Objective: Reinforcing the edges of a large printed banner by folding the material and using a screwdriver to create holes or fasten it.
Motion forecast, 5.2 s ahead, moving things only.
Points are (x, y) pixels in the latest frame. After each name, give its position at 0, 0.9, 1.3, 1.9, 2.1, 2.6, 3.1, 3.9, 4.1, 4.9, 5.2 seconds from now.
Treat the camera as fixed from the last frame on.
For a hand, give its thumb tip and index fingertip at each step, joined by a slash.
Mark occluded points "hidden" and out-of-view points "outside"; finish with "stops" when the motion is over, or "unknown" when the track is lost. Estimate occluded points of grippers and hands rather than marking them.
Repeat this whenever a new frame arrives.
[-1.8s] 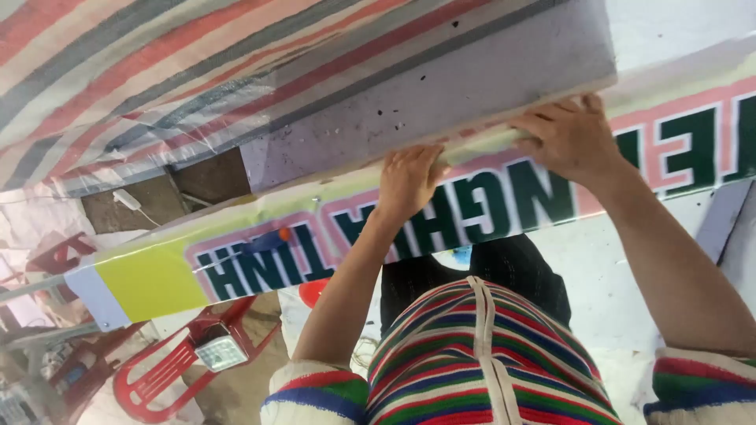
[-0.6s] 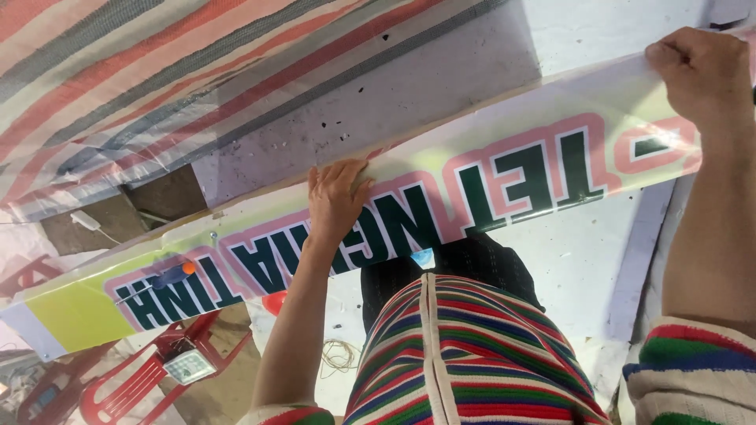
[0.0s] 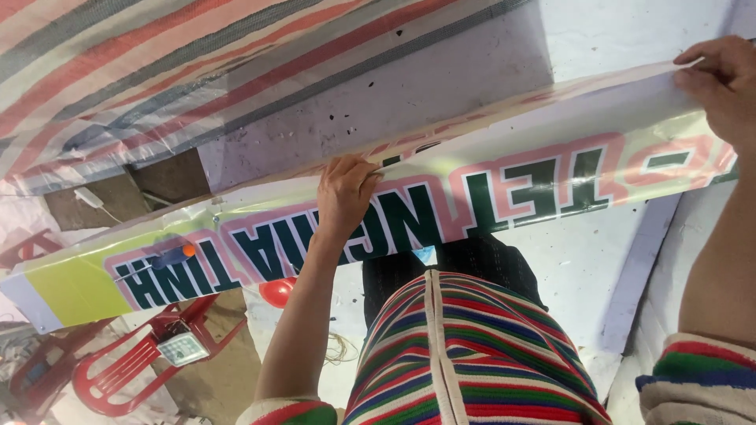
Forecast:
large printed vinyl banner: (396, 207) (385, 196) (395, 188) (407, 182) (410, 179) (408, 184) (407, 176) (394, 186) (390, 181) (407, 176) (408, 174)
left hand: (375, 171)/(374, 169) (461, 159)/(464, 137) (522, 134)/(523, 134) (585, 117)/(578, 118) (598, 112)/(594, 111) (565, 103)/(561, 80) (538, 101)/(540, 112) (462, 140)/(461, 151) (507, 129)/(499, 130) (526, 108)/(523, 137) (564, 108)/(548, 122)
right hand: (678, 75)/(681, 60) (661, 108)/(668, 96) (658, 111)/(669, 98) (668, 116)/(680, 103) (674, 111)/(685, 102) (643, 64)/(664, 76) (605, 92)/(625, 82) (618, 100)/(633, 97) (618, 96)/(631, 99) (607, 97)/(623, 96) (630, 95)/(643, 94)

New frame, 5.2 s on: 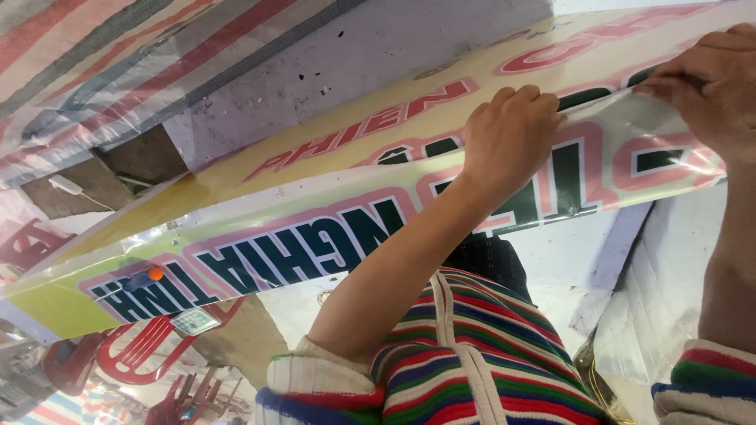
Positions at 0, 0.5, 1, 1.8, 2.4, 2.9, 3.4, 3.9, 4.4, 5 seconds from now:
large printed vinyl banner: (384, 184) (388, 185) (392, 181) (387, 186) (385, 188) (391, 186) (381, 195) (365, 204) (361, 203) (357, 200)
left hand: (556, 113)/(537, 130) (579, 113)/(573, 125) (510, 136)/(503, 129) (517, 114)/(516, 144) (496, 135)/(478, 141) (561, 112)/(535, 142) (356, 189)/(347, 182) (322, 207)/(308, 199) (359, 199)/(348, 191) (373, 185)/(359, 186)
right hand: (637, 80)/(653, 78) (656, 82)/(674, 87) (643, 75)/(667, 79) (553, 109)/(577, 96) (658, 77)/(669, 78) (669, 65)/(681, 72) (661, 63)/(684, 59) (418, 172)/(417, 158) (420, 166)/(424, 159) (427, 162)/(429, 156)

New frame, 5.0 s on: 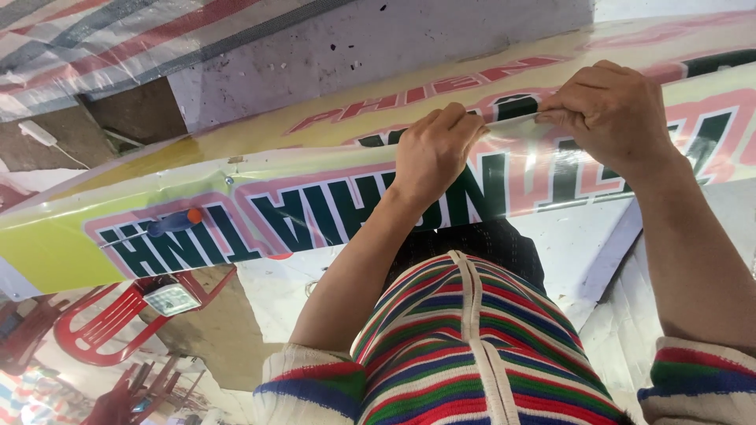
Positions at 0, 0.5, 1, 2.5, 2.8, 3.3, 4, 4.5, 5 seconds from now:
large printed vinyl banner: (455, 148) (468, 149) (473, 146) (479, 139) (479, 133) (469, 140) (470, 148) (469, 147) (461, 147)
left hand: (488, 128)/(476, 125) (520, 124)/(516, 112) (518, 117)/(511, 122) (547, 91)/(535, 107) (500, 112)/(494, 117) (419, 136)/(416, 132) (391, 137)/(390, 143) (376, 134)/(373, 154) (316, 160)/(309, 154)
right hand: (537, 114)/(546, 106) (552, 124)/(560, 92) (579, 102)/(583, 99) (563, 88)/(582, 83) (571, 83)/(578, 85) (485, 127)/(493, 110) (431, 137)/(449, 121) (433, 123)/(453, 126) (353, 157)/(351, 143)

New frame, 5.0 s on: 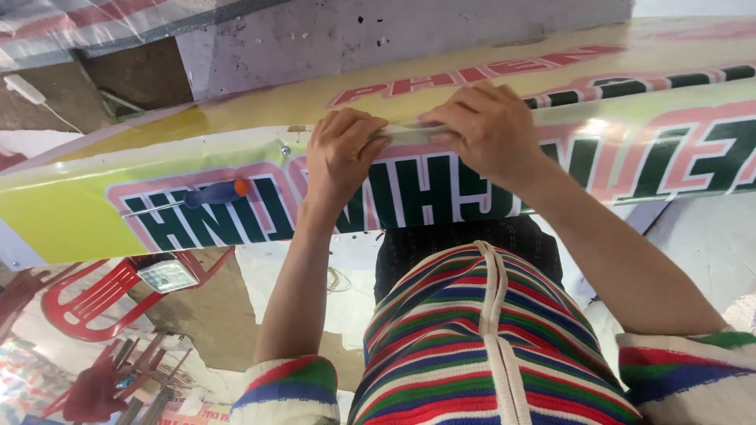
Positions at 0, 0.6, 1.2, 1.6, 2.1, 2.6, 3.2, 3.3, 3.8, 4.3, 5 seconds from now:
left hand: (386, 132)/(380, 125) (373, 139)/(368, 141) (364, 130)/(354, 139) (376, 135)/(364, 133) (372, 126)/(363, 134) (409, 124)/(401, 139) (397, 124)/(381, 133) (402, 125)/(384, 128) (396, 121)/(382, 133) (467, 117)/(442, 111) (455, 110)/(434, 119)
right hand: (425, 132)/(424, 117) (423, 128)/(430, 126) (424, 122)/(434, 122) (425, 120)/(433, 120) (463, 112)/(484, 106) (458, 114)/(475, 113) (457, 113)/(483, 103) (459, 118)/(487, 103) (457, 105)/(483, 101) (457, 106)/(483, 104) (494, 104)/(520, 95)

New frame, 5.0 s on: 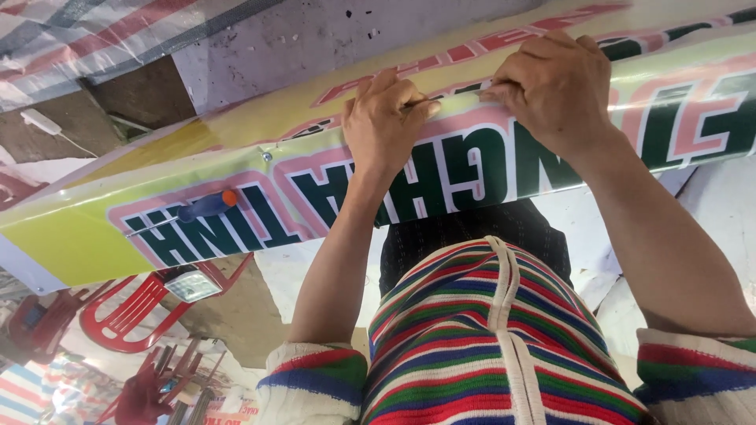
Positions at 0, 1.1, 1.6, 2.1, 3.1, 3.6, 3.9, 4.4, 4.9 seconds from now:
large printed vinyl banner: (537, 106) (537, 97) (538, 96) (544, 92) (541, 89) (543, 86) (542, 82) (571, 85) (556, 83)
left hand: (435, 100)/(415, 111) (427, 97)/(416, 109) (501, 74)/(493, 64) (498, 77)/(493, 64) (496, 71)/(493, 52) (584, 51)/(585, 30) (599, 24)/(615, 25) (643, 36)/(636, 33) (685, 21)/(675, 26)
right hand: (478, 88)/(504, 74) (512, 76)/(539, 66) (571, 70)/(583, 46) (558, 70)/(572, 50) (582, 44)/(635, 35) (656, 35)/(689, 22) (659, 24)/(705, 25) (719, 26)/outside (724, 23)/outside

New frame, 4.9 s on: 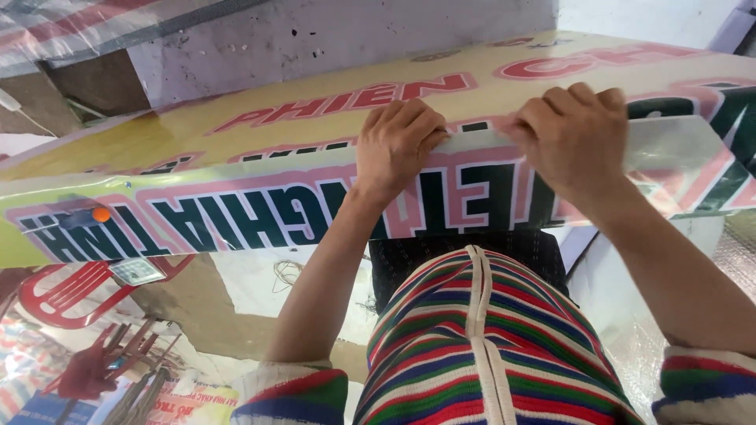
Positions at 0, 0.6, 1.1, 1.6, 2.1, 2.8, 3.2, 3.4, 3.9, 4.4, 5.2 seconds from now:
large printed vinyl banner: (360, 156) (364, 154) (365, 153) (373, 152) (370, 150) (383, 146) (366, 149) (364, 152) (358, 154) (358, 159) (347, 155)
left hand: (445, 124)/(438, 126) (505, 118)/(496, 121) (546, 135)/(539, 118) (559, 120)/(547, 129) (609, 126)/(612, 113) (620, 109)/(609, 118) (613, 111)/(606, 118) (531, 134)/(528, 123) (512, 121)/(511, 132) (451, 113)/(451, 120) (489, 123)/(473, 113)
right hand: (492, 124)/(531, 117) (510, 120)/(562, 118) (615, 125)/(633, 112) (618, 119)/(630, 116) (671, 138)/(686, 100) (657, 110)/(677, 113) (620, 122)/(647, 118) (622, 126)/(638, 124) (543, 120)/(572, 110) (519, 125)/(558, 124) (522, 117)/(560, 115)

